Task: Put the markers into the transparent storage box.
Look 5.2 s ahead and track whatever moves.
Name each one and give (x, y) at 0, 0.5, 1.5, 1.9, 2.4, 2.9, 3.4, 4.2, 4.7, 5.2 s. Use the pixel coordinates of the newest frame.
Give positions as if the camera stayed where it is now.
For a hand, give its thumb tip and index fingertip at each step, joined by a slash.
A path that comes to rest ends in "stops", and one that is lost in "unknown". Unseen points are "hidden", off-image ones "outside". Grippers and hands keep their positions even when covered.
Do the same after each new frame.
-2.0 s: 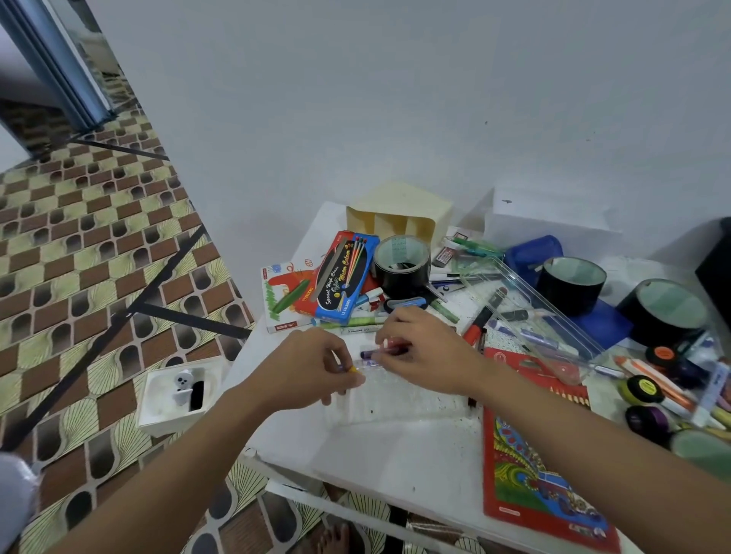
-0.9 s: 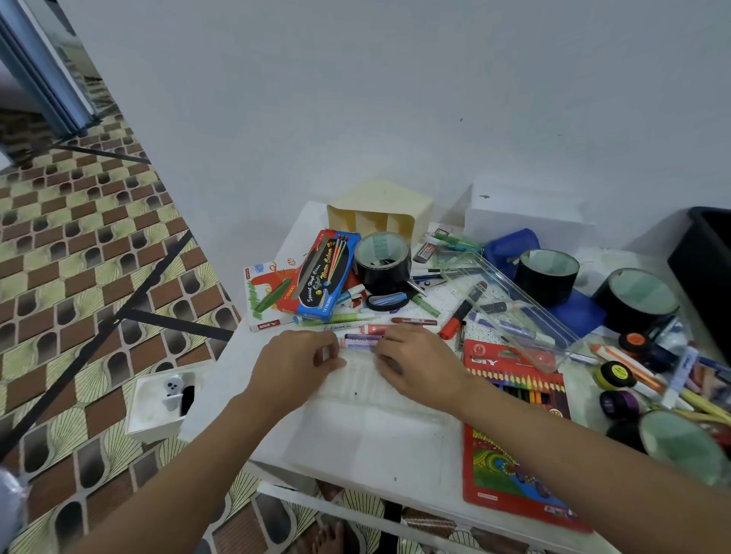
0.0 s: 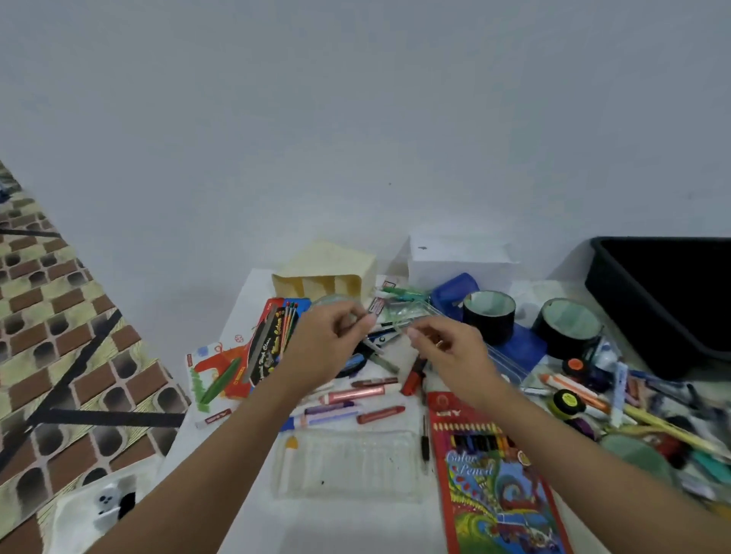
white tiered storage box: (460, 263) (460, 263) (486, 256) (497, 253) (526, 222) (546, 225) (538, 243) (560, 253) (565, 258) (585, 252)
left hand: (372, 317)/(369, 330) (456, 248)/(440, 235) (495, 228)/(454, 205) (509, 213)/(480, 214) (480, 215)/(480, 221) (526, 295)/(517, 289) (522, 310)/(511, 320) (570, 250)/(550, 229) (559, 265)/(554, 240) (570, 247)/(551, 210)
right hand: (410, 331)/(404, 334) (521, 263)/(518, 252) (527, 260)/(528, 246) (520, 290)/(521, 230) (548, 256)/(561, 218) (564, 255)/(571, 219) (560, 274)/(560, 237) (556, 261)/(539, 268) (563, 272)/(547, 274) (621, 326)/(610, 331)

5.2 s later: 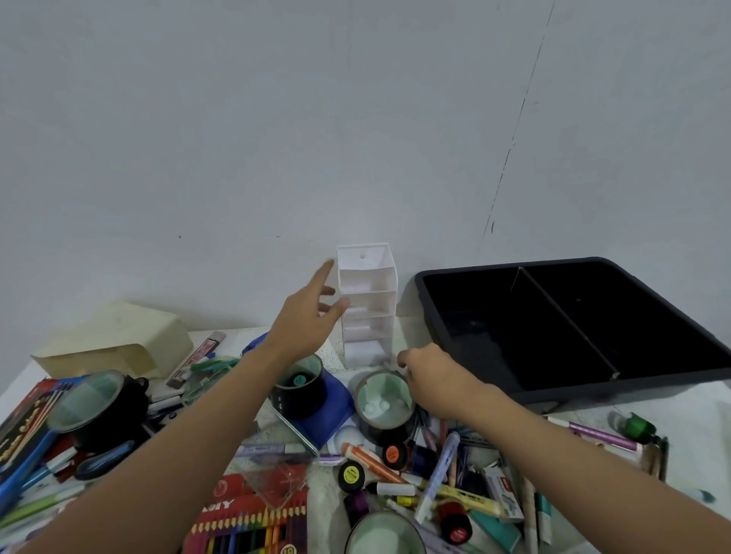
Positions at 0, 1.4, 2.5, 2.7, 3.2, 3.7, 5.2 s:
light blue marker: (437, 476) hidden (328, 298) (334, 300) (346, 327) (347, 321) (352, 314)
dark purple marker: hidden (461, 344) (407, 311) (401, 306) (381, 313) (380, 312) (363, 313)
left hand: (348, 296)/(333, 257) (462, 458)/(455, 444) (335, 302)/(324, 295) (336, 308)/(333, 297) (344, 330)/(360, 325) (341, 323)/(352, 324) (351, 313)/(347, 306)
right hand: (418, 371)/(413, 377) (478, 347)/(467, 349) (411, 309)/(417, 309) (405, 309)/(409, 306) (380, 319)/(382, 315) (372, 319)/(375, 317) (362, 315)/(361, 322)

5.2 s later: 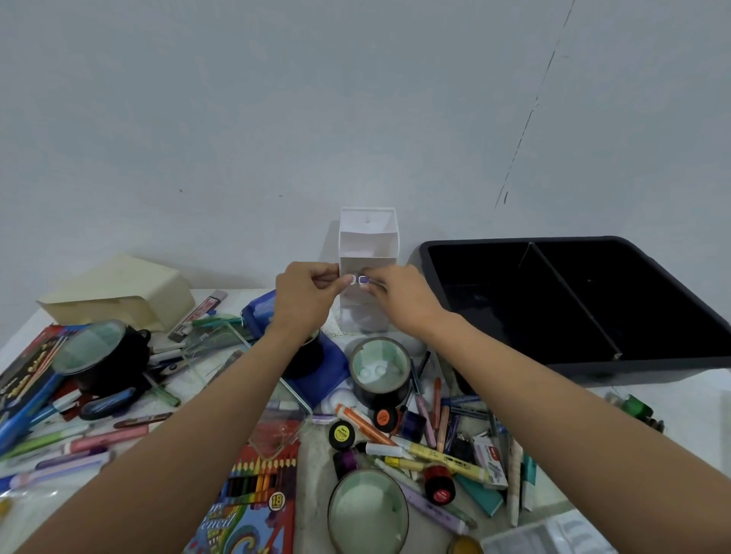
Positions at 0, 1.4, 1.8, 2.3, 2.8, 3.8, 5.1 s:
lilac marker: (434, 511) (434, 511) (434, 511) (434, 511) (434, 511) (426, 508) (357, 299)
yellow marker: (443, 459) (443, 459) (443, 459) hidden hidden (438, 458) (412, 272)
left hand: (350, 277)/(348, 270) (337, 277)/(345, 281) (416, 433)/(407, 432) (408, 524)/(394, 497) (400, 486)/(390, 473) (397, 505)/(389, 478) (349, 313)/(367, 306)
right hand: (362, 280)/(361, 287) (357, 288)/(351, 278) (412, 361)/(408, 368) (410, 451)/(417, 449) (419, 442)/(419, 427) (464, 459)/(449, 461) (428, 261)/(424, 266)

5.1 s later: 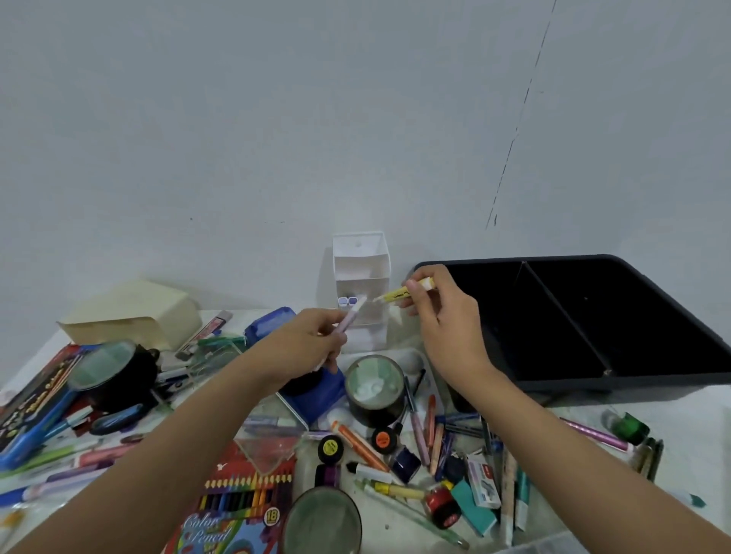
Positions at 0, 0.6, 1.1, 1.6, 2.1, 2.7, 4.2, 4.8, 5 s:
lilac marker: (348, 318) (355, 296) (365, 307) (362, 302) (359, 298) stops
yellow marker: (403, 291) (392, 297) (384, 303) (379, 301) (373, 299) hidden (367, 299) stops
black tape roll: (300, 379) (300, 379) (300, 379) (300, 379) hidden hidden (249, 356) (392, 310) (471, 313)
black tape roll: (375, 388) (375, 388) (375, 388) (375, 388) (375, 388) (375, 388) (372, 376) (460, 313) (527, 308)
left hand: (341, 331)/(359, 324) (365, 295)/(358, 297) (373, 299)/(357, 302) (365, 298)/(359, 297) (362, 293)/(342, 271) (360, 296)/(330, 282) (259, 365)/(261, 356) (395, 324)/(394, 322) (477, 336)/(478, 330)
right hand: (413, 281)/(410, 286) (378, 303)/(384, 291) (379, 308)/(378, 306) (373, 303)/(373, 296) (370, 302)/(359, 292) (369, 302)/(358, 297) (358, 407)/(347, 400) (476, 311)/(470, 299) (531, 325)/(535, 309)

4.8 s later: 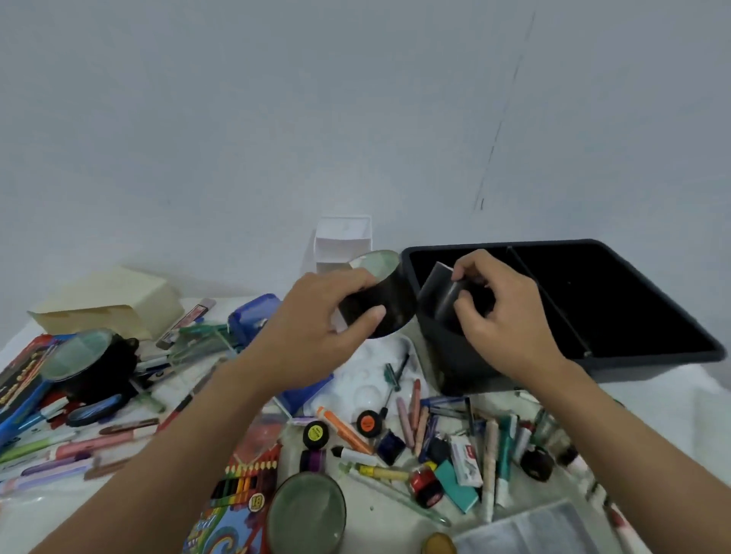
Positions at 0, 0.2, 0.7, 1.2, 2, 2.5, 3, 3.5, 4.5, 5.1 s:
black tape roll: (378, 292) (457, 296) (480, 345) hidden hidden (471, 346) stops
black tape roll: (448, 297) (518, 291) (518, 330) (515, 342) stops
black tape roll: (89, 364) (89, 364) (89, 364) (89, 364) (97, 360) (116, 353) (263, 303) (471, 266) (458, 306) (463, 303)
black tape roll: (306, 514) (306, 514) (306, 514) (306, 514) (322, 514) (298, 444) (380, 302) (533, 272) (503, 301) (503, 302)
left hand: (382, 306)/(381, 305) (464, 319)/(465, 313) (488, 343)/(459, 363) (392, 288)/(398, 294) (108, 375)/(92, 363) (103, 354)/(102, 352) (253, 295)/(254, 288) (472, 288)/(477, 276) (462, 324)/(464, 319) (474, 314)/(471, 318)
right hand: (463, 294)/(457, 281) (518, 308)/(522, 292) (527, 341)/(525, 337) (415, 334)/(422, 343) (290, 479)/(280, 478) (281, 404)/(269, 406) (395, 286)/(393, 294) (565, 281)/(565, 258) (489, 312)/(519, 330) (514, 322)/(506, 312)

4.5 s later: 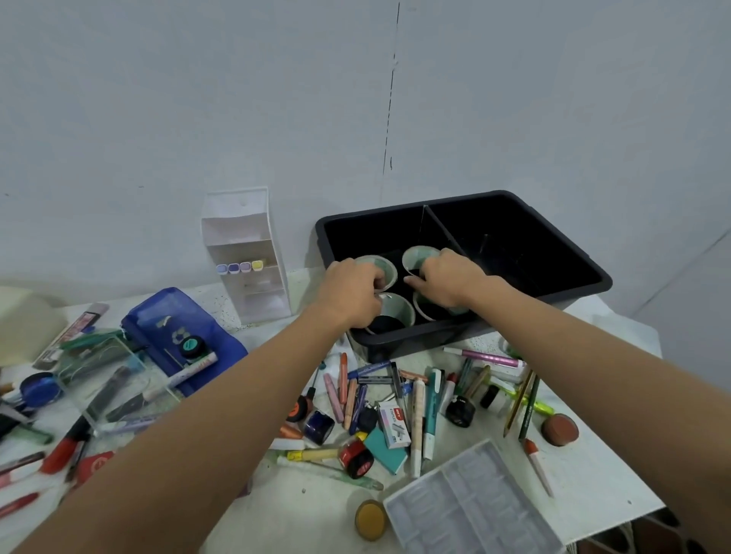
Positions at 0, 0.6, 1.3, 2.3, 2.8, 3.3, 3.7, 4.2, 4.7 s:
beige marker: (417, 426) (417, 426) (417, 416) (408, 397) (288, 367) (199, 272) (184, 245) (189, 251) (216, 263)
teal marker: (432, 412) (432, 412) (431, 414) (436, 375) (374, 336) (291, 256) (273, 264) (271, 266) hidden
left hand: (380, 292)/(381, 286) (388, 281)/(386, 285) (436, 427)/(408, 429) (425, 373)/(414, 382) (293, 348)/(287, 337) (194, 266)/(201, 270) (168, 238)/(166, 238) (195, 252)/(181, 252) (219, 263)/(204, 272)
right hand: (406, 275)/(434, 289) (427, 282)/(420, 273) (444, 390)/(430, 383) (447, 360)/(437, 363) (380, 312)/(371, 306) (298, 261)/(286, 248) (276, 272)/(266, 259) (282, 272)/(283, 271) (300, 272)/(288, 281)

